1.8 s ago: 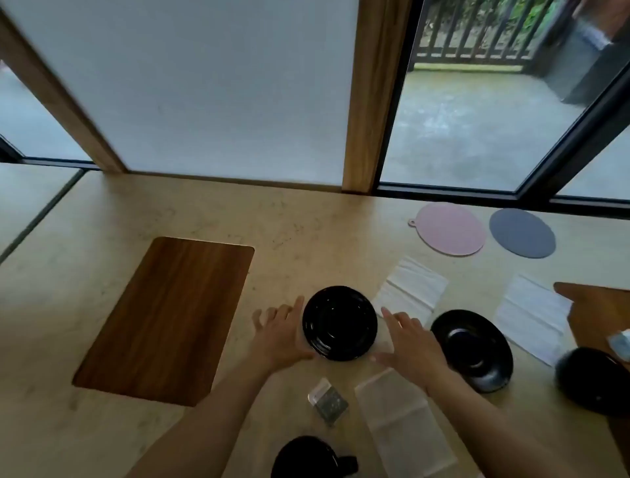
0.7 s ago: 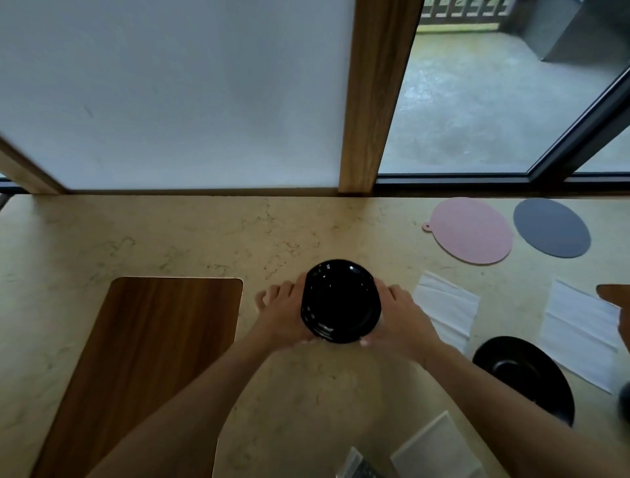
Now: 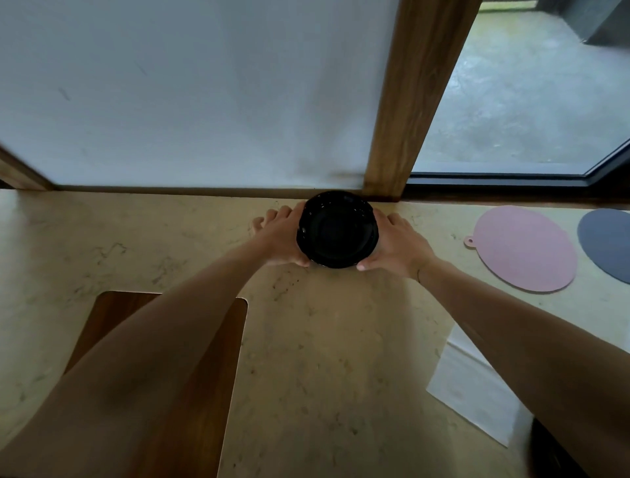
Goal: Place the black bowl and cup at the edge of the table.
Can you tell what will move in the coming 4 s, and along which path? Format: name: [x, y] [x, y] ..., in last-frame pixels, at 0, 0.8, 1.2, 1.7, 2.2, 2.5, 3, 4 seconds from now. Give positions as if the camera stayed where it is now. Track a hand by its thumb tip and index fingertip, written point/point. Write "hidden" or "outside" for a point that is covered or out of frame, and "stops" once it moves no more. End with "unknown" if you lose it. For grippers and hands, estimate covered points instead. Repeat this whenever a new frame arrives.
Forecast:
black saucer with ring: [551, 454] [551, 454] [551, 454] [551, 454] [551, 454] [551, 454] [586, 456] [565, 428]
left hand: [313, 266]/[307, 202] [311, 260]/[310, 203] [309, 286]/[296, 216] [393, 395]/[352, 298] outside/[525, 401] outside/[541, 411] outside/[536, 411] [533, 467]/[501, 371]
right hand: [357, 267]/[367, 209] [355, 261]/[362, 211] [373, 274]/[389, 214] [497, 386]/[527, 306] outside outside outside outside/[596, 413]

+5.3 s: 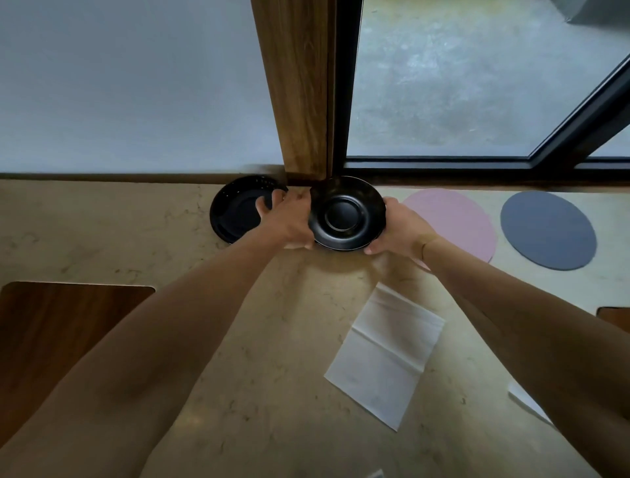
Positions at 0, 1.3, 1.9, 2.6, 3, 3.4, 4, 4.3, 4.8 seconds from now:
black cup: outside outside outside outside outside outside outside [217, 445] [224, 326]
left hand: [311, 246]/[310, 198] [298, 376]/[265, 288] outside outside outside outside outside outside/[172, 419] [190, 378]/[192, 290]
right hand: [364, 254]/[372, 211] [371, 359]/[385, 295] outside outside outside outside outside [249, 469]/[252, 458] [253, 333]/[260, 331]

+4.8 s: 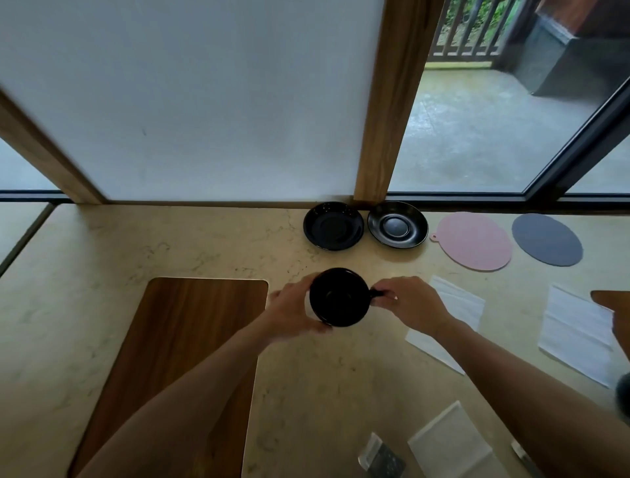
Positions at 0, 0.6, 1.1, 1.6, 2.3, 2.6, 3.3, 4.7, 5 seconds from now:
black cup: [340, 297] [331, 229] [331, 216] stops
black cup: [624, 396] [624, 396] [624, 396] [624, 396] [624, 396] [624, 396] [624, 396] outside outside
left hand: [330, 325]/[323, 269] [328, 250]/[318, 209] [324, 235]/[319, 200] [328, 234]/[318, 195] [335, 254]/[309, 208] [342, 281]/[304, 227] [471, 410]/[417, 313] outside/[629, 360] outside
right hand: [369, 295]/[370, 296] [360, 228]/[358, 225] [355, 215]/[354, 210] [357, 217]/[355, 211] [377, 239]/[383, 219] [393, 263]/[404, 237] [542, 380]/[557, 326] outside outside

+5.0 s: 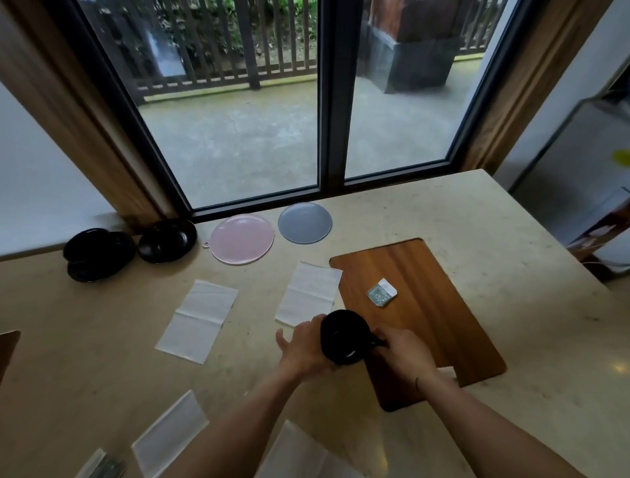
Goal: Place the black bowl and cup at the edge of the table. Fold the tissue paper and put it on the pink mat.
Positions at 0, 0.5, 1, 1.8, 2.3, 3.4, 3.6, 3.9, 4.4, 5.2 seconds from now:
black cup: [345, 337] [323, 338] [226, 352] [138, 307] [149, 237] [163, 229] stops
left hand: [341, 362]/[327, 315] [325, 379]/[302, 325] [211, 401]/[189, 340] [121, 336]/[106, 291] [140, 258]/[127, 228] [161, 249]/[144, 220] [157, 252]/[133, 217] [139, 285]/[115, 251] [106, 387]/[92, 352] outside/[150, 465]
right hand: [373, 343]/[369, 336] [351, 343]/[349, 337] [247, 358]/[248, 349] [159, 302]/[163, 299] [173, 235]/[170, 232] [190, 229]/[184, 219] [189, 240]/[191, 220] [180, 273]/[184, 251] [175, 352]/[179, 329] [195, 440]/[193, 424]

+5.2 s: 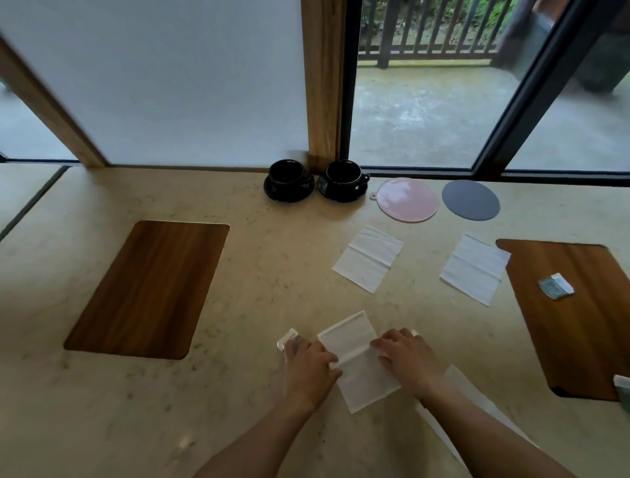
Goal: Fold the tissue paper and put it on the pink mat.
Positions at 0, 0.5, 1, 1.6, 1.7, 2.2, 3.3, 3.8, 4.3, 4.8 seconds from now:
white tissue paper: [359, 362] [357, 362] [358, 360] [359, 400] [351, 417] [349, 427] [350, 436] stops
white tissue paper: [471, 404] [471, 404] [471, 404] [471, 404] [471, 404] [471, 404] [474, 437] [492, 439] [490, 437] [478, 449]
left hand: [341, 365]/[335, 355] [337, 358]/[336, 359] [337, 355]/[337, 356] [330, 376]/[330, 378] [326, 385]/[325, 387] [322, 392]/[321, 395] [425, 424]/[417, 415] [473, 447]/[458, 438] [465, 443]/[458, 444] [452, 432]/[447, 433]
right hand: [378, 349]/[370, 338] [383, 344]/[377, 339] [381, 339]/[380, 339] [374, 398]/[381, 389] [370, 419]/[376, 400] [369, 423]/[368, 398] [464, 419]/[454, 405] [491, 413]/[482, 401] [490, 409]/[490, 406] [473, 425]/[475, 423]

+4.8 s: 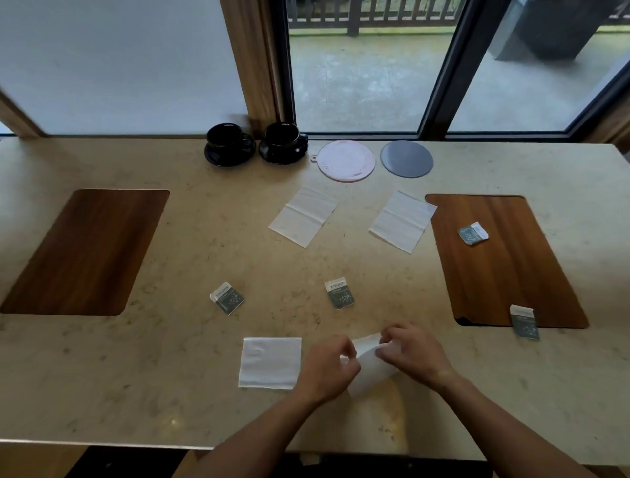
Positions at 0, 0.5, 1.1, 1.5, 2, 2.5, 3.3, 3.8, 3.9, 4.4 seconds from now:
white tissue paper: [368, 364] [275, 365] [235, 365] [246, 360] [253, 360] [257, 360] [263, 360] stops
left hand: [354, 356]/[351, 358] [281, 354]/[279, 345] [243, 358]/[240, 346] [244, 355]/[243, 340] [244, 359]/[242, 344] [244, 362]/[243, 345] [244, 361]/[243, 345] [244, 363]/[243, 345] [244, 362]/[242, 343] [242, 354]/[239, 334]
right hand: [375, 350]/[378, 349] [311, 330]/[311, 334] [289, 365]/[291, 346] [295, 361]/[298, 343] [297, 358]/[301, 336] [296, 354]/[302, 333] [297, 352]/[303, 332] [297, 354]/[301, 333] [296, 353]/[302, 333] [295, 359]/[304, 336]

